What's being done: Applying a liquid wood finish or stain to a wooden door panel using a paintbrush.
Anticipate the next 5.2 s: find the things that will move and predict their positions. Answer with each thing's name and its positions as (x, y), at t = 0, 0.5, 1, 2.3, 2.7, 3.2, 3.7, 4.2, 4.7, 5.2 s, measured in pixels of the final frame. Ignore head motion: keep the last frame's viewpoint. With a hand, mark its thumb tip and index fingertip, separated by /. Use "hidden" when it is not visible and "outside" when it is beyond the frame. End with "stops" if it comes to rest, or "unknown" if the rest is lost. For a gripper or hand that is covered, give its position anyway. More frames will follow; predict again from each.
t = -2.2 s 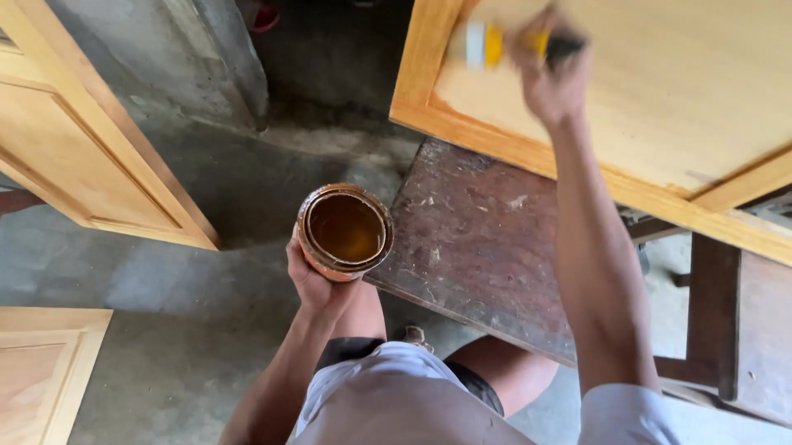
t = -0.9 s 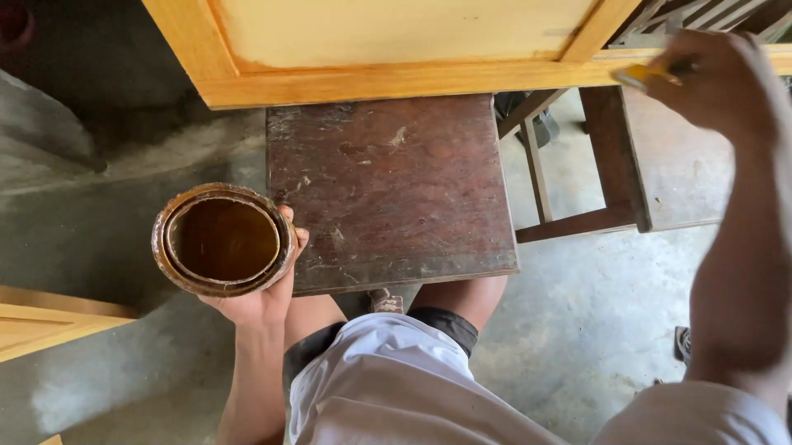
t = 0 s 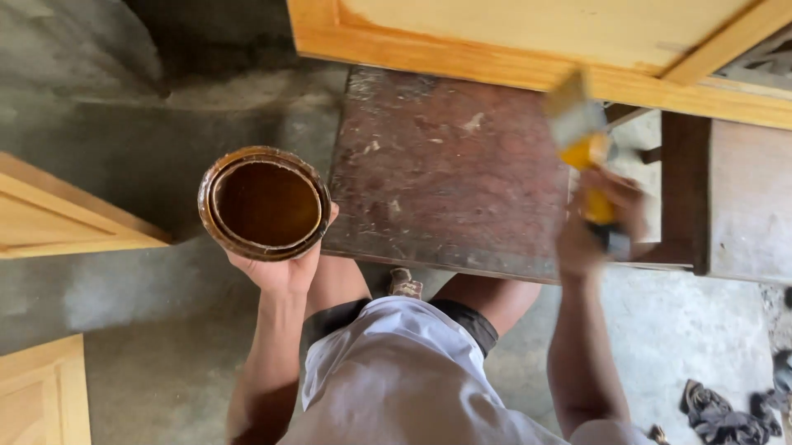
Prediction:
orange can of wood stain: (265, 204) (238, 229) (210, 242) (368, 193) (376, 207) (381, 199) (384, 189) (371, 157) (302, 181) (272, 198)
paintbrush with yellow and black handle: (587, 161) (441, 86) (346, 100) (570, 218) (419, 195) (453, 182) (461, 175) (507, 91) outside outside
left hand: (225, 238)/(256, 174) (195, 256)/(224, 198) (168, 268)/(209, 213) (306, 179)/(338, 158) (316, 187)/(342, 161) (316, 183)/(341, 161) (323, 176)/(347, 151) (311, 153)/(350, 132) (249, 188)/(279, 149) (226, 214)/(256, 166)
right hand: (586, 187)/(594, 182) (449, 104)/(439, 115) (338, 112)/(341, 121) (589, 232)/(609, 216) (389, 206)/(418, 183) (441, 166)/(458, 158) (457, 157)/(470, 154) (530, 116)/(520, 94) outside outside

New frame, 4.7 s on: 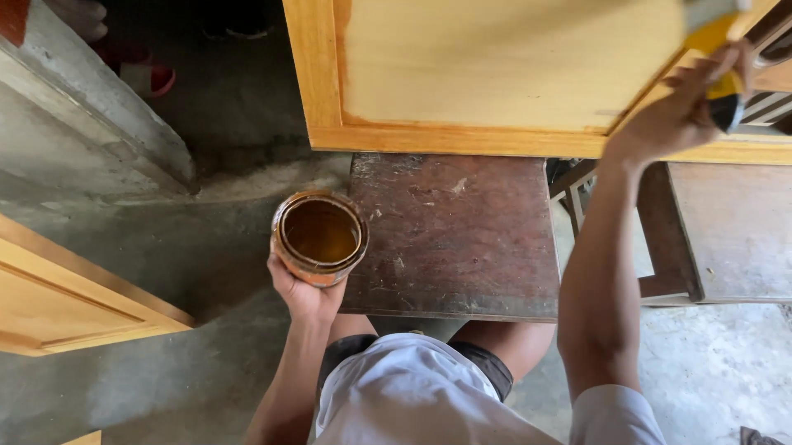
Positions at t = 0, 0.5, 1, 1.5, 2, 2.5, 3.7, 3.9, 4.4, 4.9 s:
orange can of wood stain: (319, 237) (295, 253) (300, 257) (318, 249) (354, 247) (341, 246) (299, 270) (293, 272) (293, 259) (338, 236)
paintbrush with yellow and black handle: (715, 49) (377, 18) (540, 67) (719, 81) (670, 51) (613, 49) outside (409, 8) outside (585, 54)
left hand: (276, 246)/(299, 214) (258, 268)/(280, 229) (259, 273)/(287, 232) (282, 259)/(319, 219) (318, 254)/(354, 215) (307, 258)/(343, 217) (252, 280)/(276, 249) (247, 286)/(264, 252) (254, 273)/(291, 228) (307, 253)/(336, 206)
right hand: (725, 64)/(739, 48) (359, 22)/outside (535, 59)/(546, 42) (712, 66)/(717, 55) (677, 35)/(670, 34) (619, 48)/(645, 5) outside (413, 20)/(425, 1) (463, 0)/outside (579, 56)/(578, 50)

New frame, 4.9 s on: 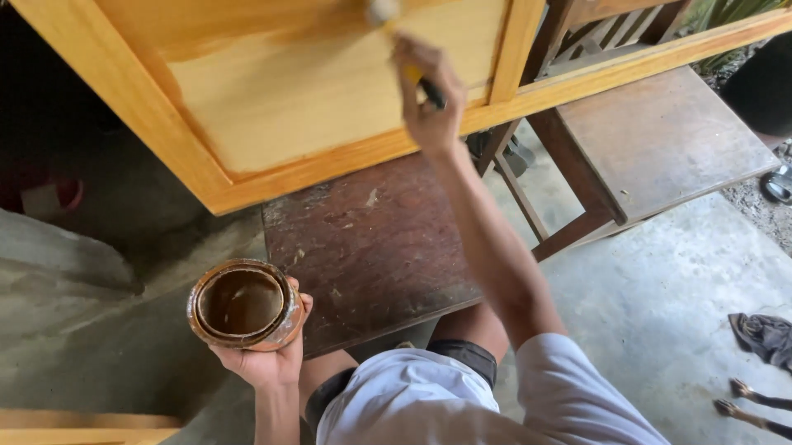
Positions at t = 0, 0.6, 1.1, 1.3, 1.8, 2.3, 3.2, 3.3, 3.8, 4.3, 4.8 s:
orange can of wood stain: (245, 305) (258, 295) (269, 289) (272, 285) (249, 296) (236, 309) (281, 307) (282, 307) (293, 291) (272, 288) (258, 297)
paintbrush with yellow and black handle: (406, 59) (483, 39) (464, 62) (422, 81) (297, 28) (566, 29) (269, 292) (272, 291) (296, 260) (392, 150) (467, 86)
left hand: (211, 336)/(237, 275) (246, 318)/(258, 267) (263, 304)/(264, 261) (266, 298)/(264, 259) (235, 321)/(248, 270) (217, 335)/(236, 282) (221, 327)/(238, 289) (223, 326)/(238, 288) (232, 312)/(249, 280) (227, 309)/(248, 270) (220, 319)/(252, 267)
right hand: (402, 62)/(397, 59) (469, 38)/(464, 25) (459, 70)/(460, 70) (431, 95)/(431, 89) (296, 50)/(275, 42) (540, 19)/(551, 13) (267, 313)/(254, 288) (267, 309)/(260, 287) (286, 271)/(284, 256) (404, 151)/(402, 157) (465, 90)/(474, 73)

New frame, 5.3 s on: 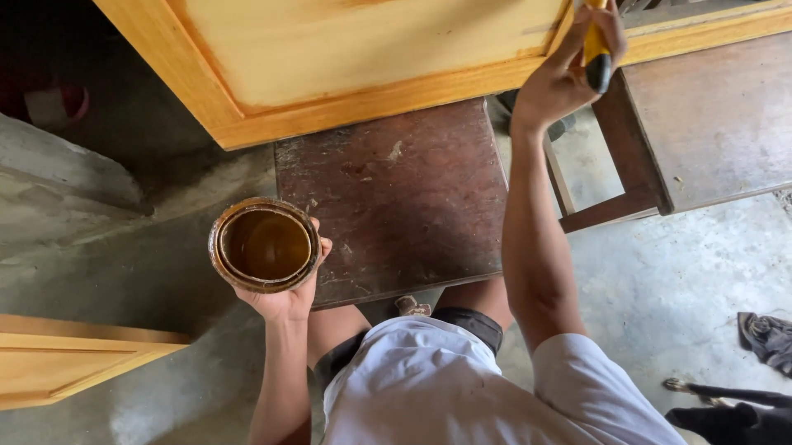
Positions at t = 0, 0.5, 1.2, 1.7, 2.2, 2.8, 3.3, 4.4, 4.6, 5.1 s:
paintbrush with yellow and black handle: (595, 31) (576, 51) (553, 62) (605, 42) (580, 44) (544, 72) (565, 78) (551, 88) (506, 98) (525, 96)
left hand: (232, 270)/(264, 216) (242, 276)/(266, 213) (241, 267)/(267, 213) (246, 270)/(270, 215) (247, 274)/(269, 214) (246, 270)/(271, 213) (249, 272)/(271, 214) (249, 259)/(282, 208) (249, 276)/(271, 216) (251, 273)/(274, 214)
right hand: (570, 27)/(580, 22) (556, 54)/(565, 46) (531, 51)/(530, 45) (575, 9)/outside (557, 26)/(555, 17) (532, 68)/(529, 68) (528, 82)/(530, 81) (527, 104)/(523, 105) (498, 116)/(497, 119) (522, 102)/(531, 103)

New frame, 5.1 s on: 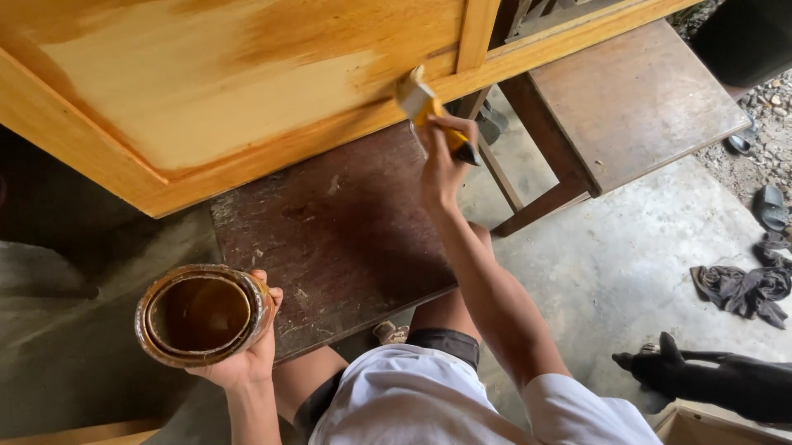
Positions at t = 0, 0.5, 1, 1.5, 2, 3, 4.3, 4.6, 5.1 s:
orange can of wood stain: (204, 315) (203, 314) (199, 321) (194, 315) (202, 304) (217, 310) (199, 310) (179, 343) (155, 378)
paintbrush with yellow and black handle: (436, 117) (445, 118) (400, 127) (468, 89) (325, 158) (193, 290) (332, 154) (240, 184) (232, 199)
left hand: (178, 353)/(200, 281) (170, 349)/(200, 278) (165, 345)/(196, 287) (161, 332)/(194, 274) (146, 330)/(164, 288) (154, 339)/(169, 300) (143, 351)/(157, 307) (133, 380)/(147, 327) (126, 388)/(143, 337)
right hand: (434, 123)/(442, 123) (438, 121)/(452, 122) (391, 133)/(400, 134) (449, 107)/(452, 112) (326, 163)/(339, 121) (186, 312)/(178, 290) (325, 162)/(325, 157) (258, 203)/(244, 197) (251, 215)/(248, 213)

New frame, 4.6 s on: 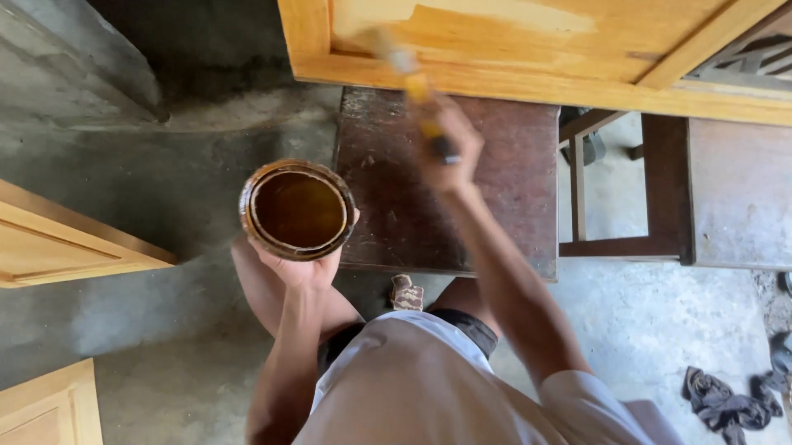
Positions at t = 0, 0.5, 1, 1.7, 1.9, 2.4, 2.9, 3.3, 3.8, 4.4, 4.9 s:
orange can of wood stain: (297, 210) (271, 230) (263, 236) (262, 238) (259, 243) (256, 258) (249, 252) (258, 253) (261, 253) (269, 241) (304, 216)
paintbrush with yellow and black handle: (417, 93) (395, 103) (548, 104) (539, 86) (359, 86) (392, 99) (368, 91) (389, 72) (522, 81) (542, 105) (431, 77)
left hand: (252, 222)/(276, 182) (248, 226)/(274, 188) (209, 242)/(250, 202) (200, 248)/(238, 205) (189, 269)/(224, 221) (182, 284)/(212, 233) (179, 289)/(208, 234) (185, 291)/(212, 234) (189, 279)/(213, 220) (231, 256)/(261, 201) (263, 240)/(290, 184)
right hand: (419, 119)/(416, 108) (401, 127)/(402, 124) (531, 109)/(531, 106) (523, 92)/(521, 88) (366, 102)/(359, 100) (386, 111)/(381, 110) (378, 106)/(374, 104) (392, 85)/(388, 84) (507, 89)/(512, 88) (530, 113)/(530, 113) (441, 95)/(442, 93)

